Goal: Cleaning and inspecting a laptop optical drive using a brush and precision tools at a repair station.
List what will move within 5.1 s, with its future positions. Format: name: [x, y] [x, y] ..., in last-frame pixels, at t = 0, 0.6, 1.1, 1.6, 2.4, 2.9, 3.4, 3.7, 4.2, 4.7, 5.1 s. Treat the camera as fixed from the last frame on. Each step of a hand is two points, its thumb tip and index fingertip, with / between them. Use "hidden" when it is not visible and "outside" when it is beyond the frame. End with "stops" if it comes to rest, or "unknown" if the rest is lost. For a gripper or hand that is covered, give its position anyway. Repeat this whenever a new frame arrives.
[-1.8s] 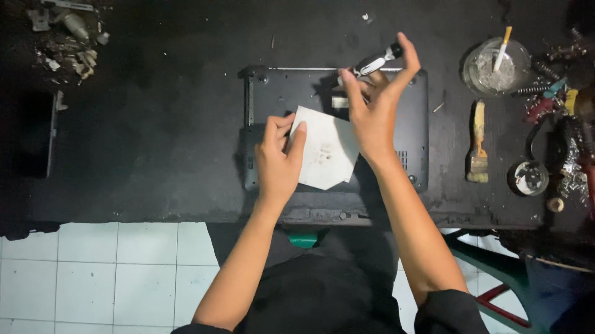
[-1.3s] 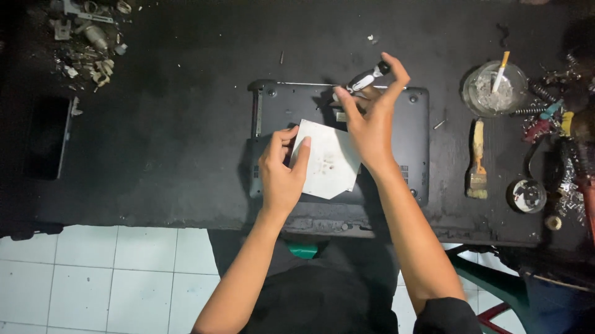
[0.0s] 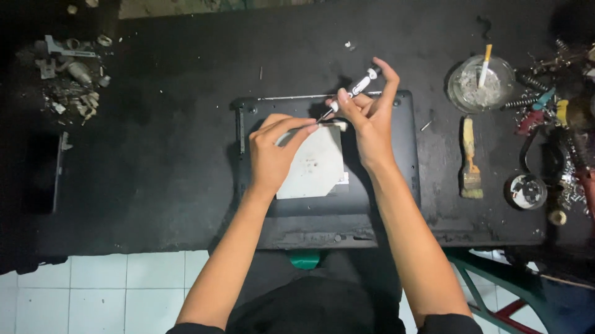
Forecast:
black and white screwdriver: [351, 93] [361, 102] [358, 102] [355, 105] [360, 105] [397, 128] [374, 171] [370, 172] [355, 180] [359, 178] [358, 175]
left hand: [314, 128]/[313, 123] [315, 128]/[311, 125] [315, 126]/[310, 125] [312, 126]/[306, 125] [311, 125]/[307, 121] [336, 159]/[333, 145] [335, 161]/[334, 156] stops
right hand: [340, 94]/[371, 64] [340, 102]/[409, 68] [333, 104]/[402, 68] [329, 105]/[401, 69] [333, 104]/[407, 74] [379, 122]/[443, 103] [357, 172]/[402, 155] [355, 173]/[397, 157] [352, 186]/[365, 167] [345, 185]/[375, 167] [347, 183]/[371, 157]

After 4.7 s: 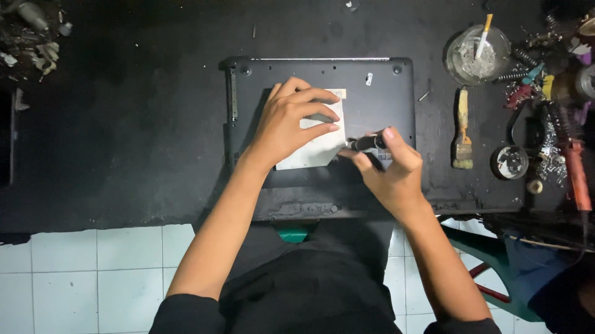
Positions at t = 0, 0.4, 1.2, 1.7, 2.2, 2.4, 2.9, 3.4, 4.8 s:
black and white screwdriver: [365, 143] [365, 140] [361, 146] [360, 144] [363, 141] [364, 144] [402, 158] [370, 284] [432, 139]
left hand: [336, 127]/[335, 122] [337, 126]/[336, 121] [338, 127]/[336, 122] [338, 127]/[336, 122] [340, 127]/[338, 123] [339, 127]/[338, 122] [338, 130]/[337, 125] [311, 280]/[287, 260] [307, 142]/[280, 95]
right hand: [349, 152]/[387, 130] [352, 150]/[382, 120] [345, 153]/[372, 133] [343, 151]/[367, 126] [344, 154]/[372, 129] [349, 151]/[375, 129] [368, 172]/[413, 136] [367, 276]/[355, 255] [422, 140]/[438, 128]

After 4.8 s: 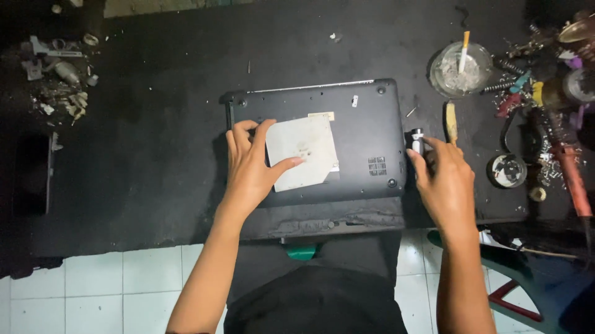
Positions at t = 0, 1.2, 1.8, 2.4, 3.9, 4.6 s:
silver laptop optical drive: [301, 153] [314, 197] [295, 206] [308, 196] [305, 183] [303, 182]
small metal bracket: [355, 101] hidden hidden hidden hidden [310, 187]
left hand: [299, 163]/[272, 122] [304, 204]/[297, 190] [271, 179]/[281, 175] [310, 207]/[268, 159] [316, 192]/[312, 180] [316, 191]/[312, 182]
right hand: [410, 154]/[425, 142] [353, 98]/[361, 101] [355, 179]/[335, 181] [327, 196]/[327, 190] [322, 183]/[309, 188] [319, 181]/[311, 181]

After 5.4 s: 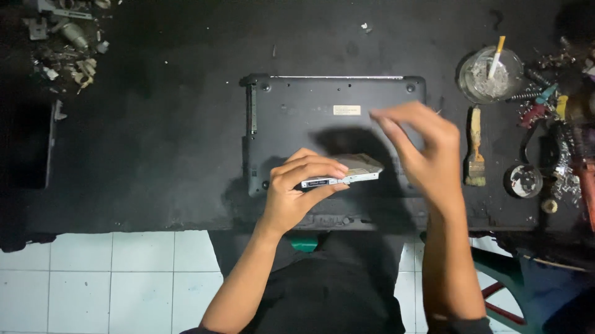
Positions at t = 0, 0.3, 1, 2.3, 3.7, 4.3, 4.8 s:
small metal bracket: [342, 182] [342, 179] [341, 174] [342, 179] [340, 176] [342, 174] [344, 169]
right hand: [375, 124]/[367, 125] [317, 95]/[316, 85] [374, 114]/[385, 108] [355, 185]/[372, 145] [361, 162]/[352, 177] [368, 174]/[352, 177] [376, 170]/[355, 171]

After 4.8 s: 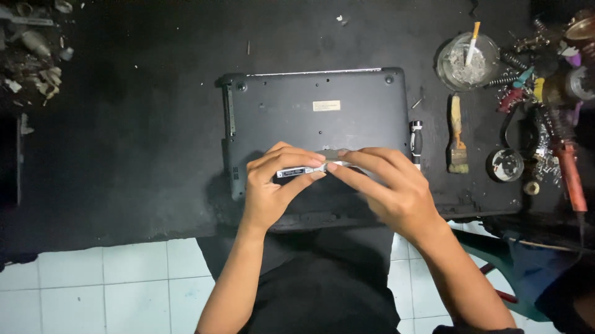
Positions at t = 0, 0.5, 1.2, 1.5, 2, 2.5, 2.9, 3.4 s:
black and white screwdriver: [416, 148] [416, 148] [416, 148] [416, 148] [416, 148] [416, 148] [420, 146] [449, 146]
right hand: [353, 166]/[332, 169] [360, 169]/[334, 166] [357, 167]/[333, 166] [358, 168]/[339, 168] [480, 69]/outside [423, 138]/[437, 122] [417, 142]/[429, 138] [475, 140]/[482, 120]

